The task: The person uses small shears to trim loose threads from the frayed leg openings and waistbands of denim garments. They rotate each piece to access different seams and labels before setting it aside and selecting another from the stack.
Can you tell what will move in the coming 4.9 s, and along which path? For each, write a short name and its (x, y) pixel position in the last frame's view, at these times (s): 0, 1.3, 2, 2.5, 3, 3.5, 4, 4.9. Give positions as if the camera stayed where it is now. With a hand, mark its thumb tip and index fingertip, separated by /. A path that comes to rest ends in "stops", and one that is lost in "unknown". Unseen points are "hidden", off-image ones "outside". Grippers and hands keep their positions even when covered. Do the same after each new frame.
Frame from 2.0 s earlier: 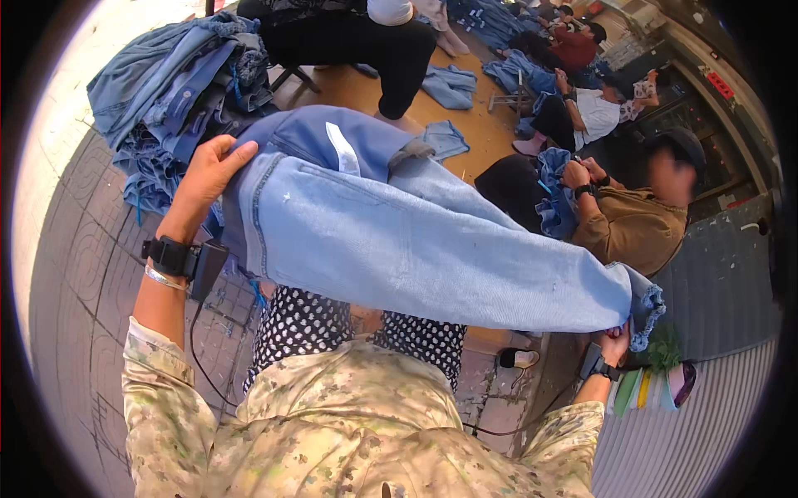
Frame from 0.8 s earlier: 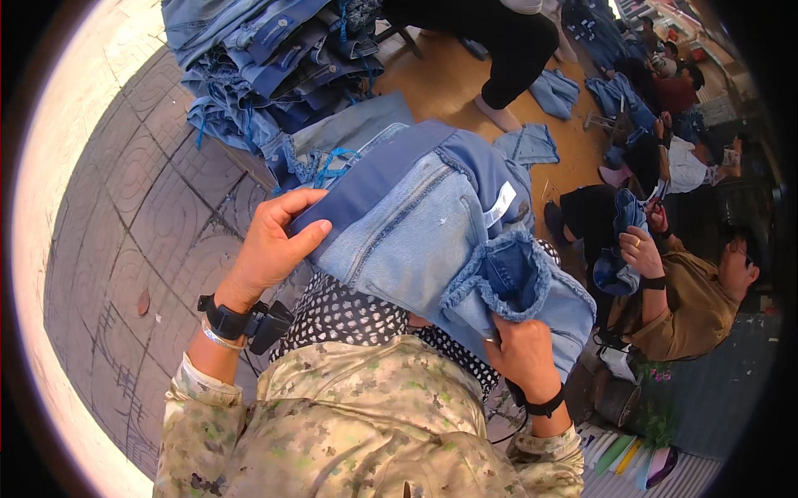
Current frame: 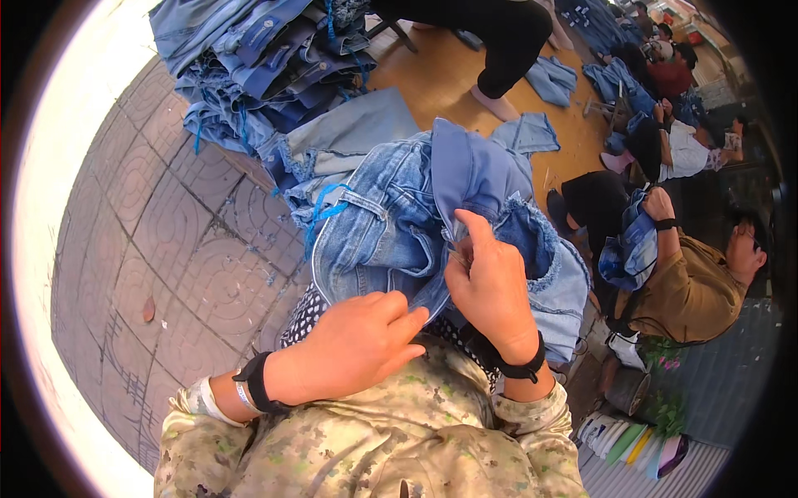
light blue frayed jeans: (436, 230) (478, 226) (490, 233) (479, 227) (451, 226) (448, 225) stops
small red-handled thread shears: hidden (436, 275) (399, 262) (426, 260) (453, 257) (477, 255) stops
left hand: (409, 355)/(417, 326) (416, 225)/(413, 217) (388, 244)/(386, 224) (411, 246)/(414, 227) (407, 242)/(408, 231) (406, 244)/(402, 223) (413, 248)/(406, 239) (408, 326)/(403, 288)
right hand: (453, 262)/(465, 215) (427, 277)/(433, 238) (400, 260)/(418, 227) (454, 234)/(451, 241) (447, 235)/(443, 242) (449, 244)/(443, 246) (450, 238)/(442, 243) (448, 233)/(448, 236)

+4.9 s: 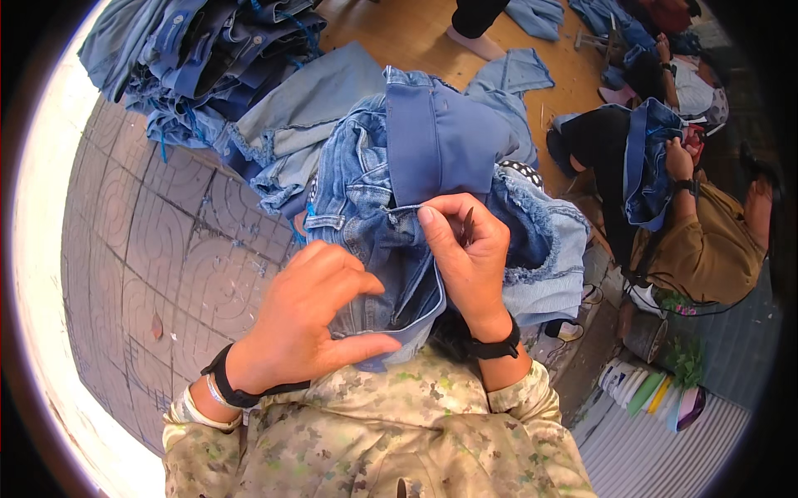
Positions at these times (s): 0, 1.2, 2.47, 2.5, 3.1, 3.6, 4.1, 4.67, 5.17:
light blue frayed jeans: (418, 205) (425, 229) (466, 241) (471, 240) (478, 257) (488, 255) (492, 248) (459, 260) (473, 297)
small red-handled thread shears: (468, 229) hidden (557, 294) (557, 292) (561, 306) (590, 295) (555, 396) hidden hidden
left hand: (389, 338)/(375, 296) (381, 344)/(400, 308) (415, 299)/(398, 282) (411, 299)/(390, 287) (445, 307)/(414, 277) (449, 275)/(446, 288) (459, 253)/(455, 260) (413, 310)/(369, 286) (385, 294)/(403, 290)
right hand: (426, 212)/(427, 215) (440, 323)/(428, 315) (533, 283)/(523, 269) (539, 280)/(530, 268) (546, 293)/(538, 271) (582, 275)/(577, 259) (509, 352)/(561, 321) (458, 391)/(449, 383) (442, 389)/(449, 379)

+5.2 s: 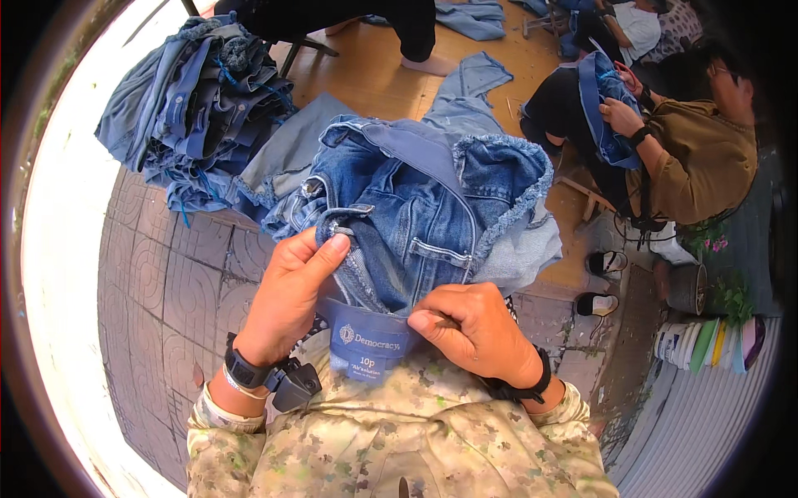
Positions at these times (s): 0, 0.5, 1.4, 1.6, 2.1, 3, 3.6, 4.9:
light blue frayed jeans: (418, 230) (418, 226) (411, 207) (410, 219) (389, 216) (400, 218) (387, 196) (376, 165)
small red-handled thread shears: hidden hidden (466, 250) (493, 285) (560, 245) (551, 290) hidden (389, 103)
left hand: (343, 239)/(361, 239) (345, 245)/(355, 249) (359, 300)/(352, 277) (352, 350)/(343, 322) (164, 300)/(166, 300) (307, 260)/(298, 264) (353, 122)/(352, 120) (367, 121)/(368, 112)
right hand: (412, 321)/(429, 322) (397, 290)/(416, 298) (427, 249)/(411, 252) (454, 286)/(438, 274) (531, 235)/(535, 206) (524, 288)/(543, 257) (523, 161)/(510, 147) (396, 110)/(384, 92)

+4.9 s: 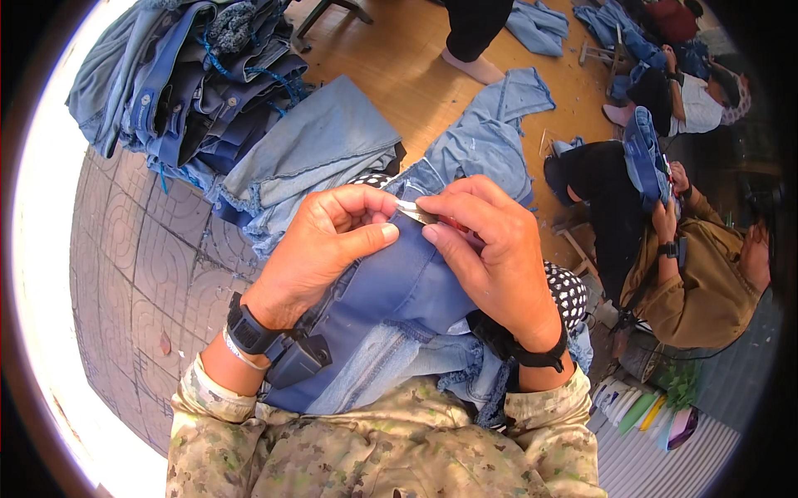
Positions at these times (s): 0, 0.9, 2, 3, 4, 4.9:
light blue frayed jeans: (393, 305) (390, 313) (413, 310) stops
small red-handled thread shears: (430, 218) (429, 220) (476, 214) (459, 233) (482, 242) (459, 240)
left hand: (395, 232)/(398, 211) (389, 223)/(396, 206) (419, 236)/(423, 220) (397, 241)/(414, 220) (384, 248)/(405, 224) (385, 248)/(405, 229)
right hand: (436, 230)/(430, 202) (442, 236)/(436, 209) (453, 218)/(455, 177) (451, 238)/(460, 200) (471, 252)/(476, 226) (448, 251)/(456, 232)

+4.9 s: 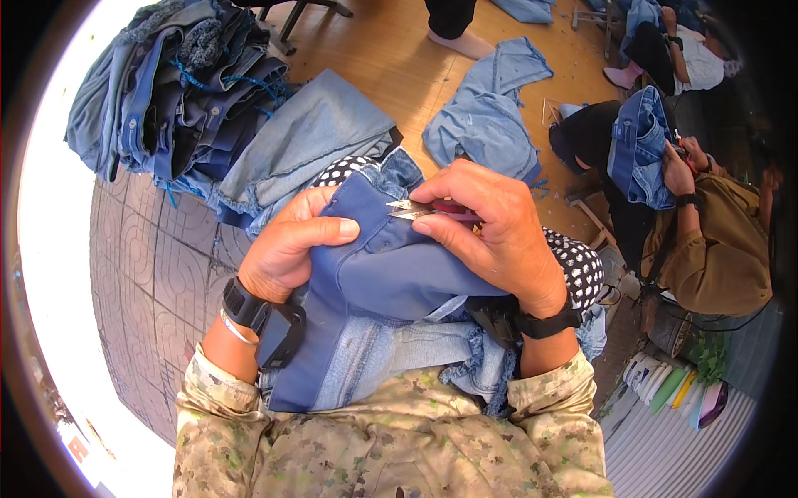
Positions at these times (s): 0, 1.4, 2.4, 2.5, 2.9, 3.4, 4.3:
light blue frayed jeans: (393, 293) (403, 290) (375, 308) (378, 314) (360, 321) (389, 308) (438, 303)
small red-handled thread shears: (431, 210) (507, 145) (515, 138) (531, 138) (579, 234) (619, 326) (539, 417)
left hand: (355, 226)/(379, 206) (359, 239)/(382, 219) (302, 330)/(306, 297) (315, 356)/(309, 307) (357, 438)/(358, 391) (264, 323)/(271, 306) (304, 285)/(310, 258)
right hand: (421, 223)/(427, 201) (467, 156)/(467, 142) (487, 140)/(484, 130) (501, 142)/(498, 129) (557, 231)/(553, 222) (607, 317)/(612, 306) (527, 396)/(553, 383)

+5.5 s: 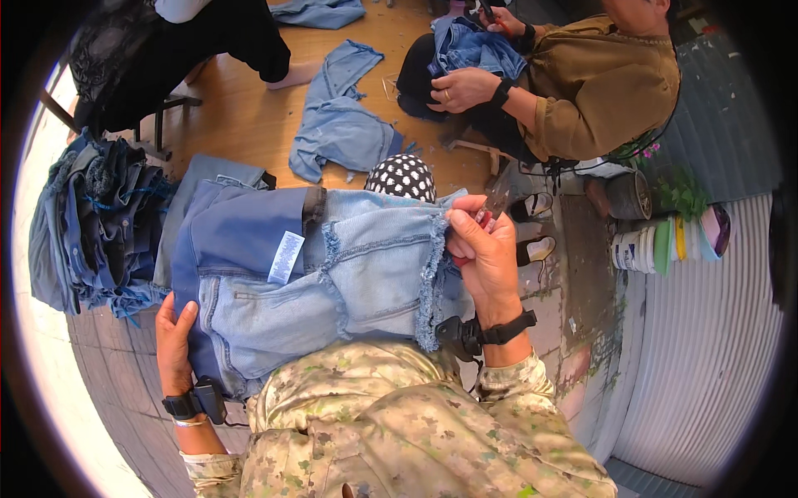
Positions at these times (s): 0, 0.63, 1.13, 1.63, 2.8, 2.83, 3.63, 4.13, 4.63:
light blue frayed jeans: (312, 274) (317, 278) (313, 280) (371, 260) (261, 278) (260, 282) (306, 271) (264, 279) (178, 224)
small red-handled thread shears: (485, 217) (524, 261) hidden hidden hidden hidden (443, 200) (469, 167) (268, 51)
left hand: (194, 304)/(190, 287) (194, 301)/(196, 287) (199, 301)/(203, 290) (197, 303)/(202, 290) (165, 300)/(192, 283) (161, 300)/(189, 280) (229, 317)/(218, 285) (181, 354)/(163, 320) (164, 309)/(152, 300)
right hand: (459, 214)/(460, 202) (502, 262)/(507, 248) (425, 307)/(419, 278) (532, 261)/(532, 236) (264, 341)/(247, 311) (265, 347)/(245, 314) (430, 204)/(426, 207) (424, 191)/(417, 168) (234, 66)/(249, 49)

